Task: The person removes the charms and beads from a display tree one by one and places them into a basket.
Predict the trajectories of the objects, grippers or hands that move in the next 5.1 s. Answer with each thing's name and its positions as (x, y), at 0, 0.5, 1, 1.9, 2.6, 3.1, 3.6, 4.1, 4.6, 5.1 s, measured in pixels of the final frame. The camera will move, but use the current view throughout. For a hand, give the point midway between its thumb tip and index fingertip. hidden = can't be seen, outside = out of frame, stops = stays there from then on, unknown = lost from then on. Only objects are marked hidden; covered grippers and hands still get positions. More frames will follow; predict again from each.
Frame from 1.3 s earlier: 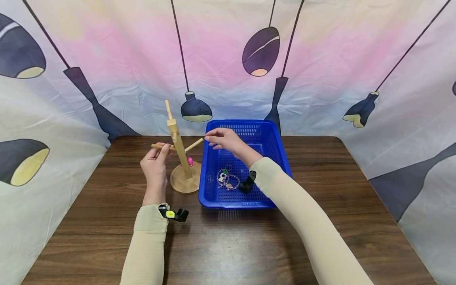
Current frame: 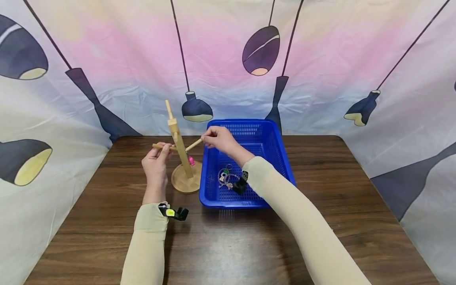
left hand: (160, 143) (161, 141) (163, 137) (169, 135) (171, 134) (176, 134) (177, 133) (166, 132) (145, 125) (151, 122)
right hand: (195, 139) (196, 144) (195, 148) (189, 155) (183, 160) (180, 162) stops

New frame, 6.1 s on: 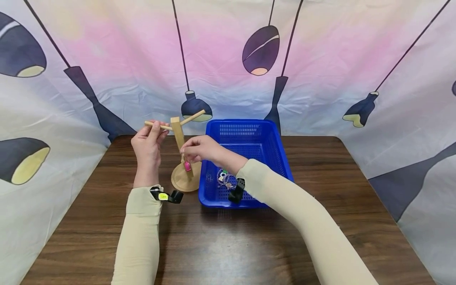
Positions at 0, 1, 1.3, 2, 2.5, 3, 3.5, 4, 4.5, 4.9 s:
right hand: (175, 152) (181, 153) (181, 152) (182, 153) (180, 153) (180, 153) (180, 154) (179, 156) (180, 158) (180, 160)

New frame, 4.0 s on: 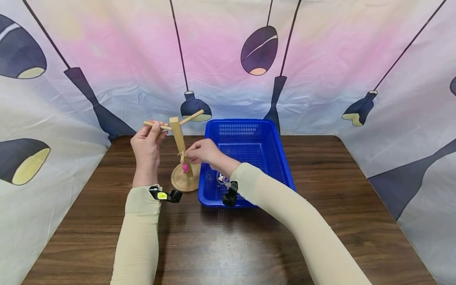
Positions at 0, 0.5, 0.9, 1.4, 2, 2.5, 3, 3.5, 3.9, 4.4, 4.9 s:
pink charm keychain: (185, 163) (185, 165) (185, 166) (185, 167) (185, 169) (185, 170) (192, 165) (204, 160) (215, 159) (222, 164) (226, 169)
right hand: (179, 156) (180, 158) (179, 159) (179, 160) (179, 162) (180, 162) (185, 156) (197, 151) (209, 151) (216, 157) (220, 162)

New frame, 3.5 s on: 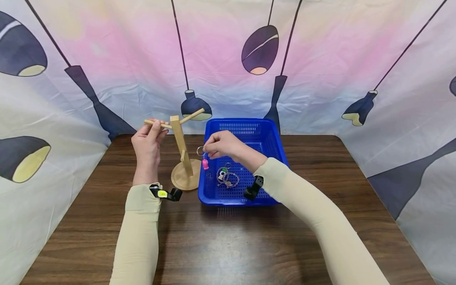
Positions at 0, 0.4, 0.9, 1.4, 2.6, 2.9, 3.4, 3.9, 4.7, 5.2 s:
pink charm keychain: (204, 159) (216, 158) (223, 163) (227, 168) (233, 175) stops
right hand: (198, 150) (209, 150) (216, 156) (220, 161) (226, 168) (227, 169) (226, 169) (223, 166) (224, 170) (223, 171)

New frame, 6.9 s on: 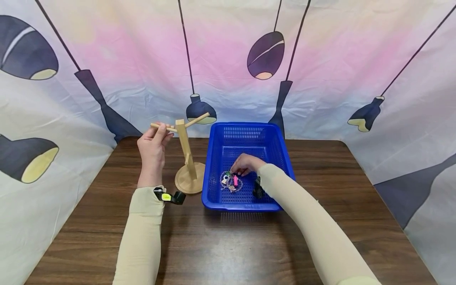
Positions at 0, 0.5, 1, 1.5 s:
right hand: (224, 173) (224, 174) (224, 173) (225, 160)

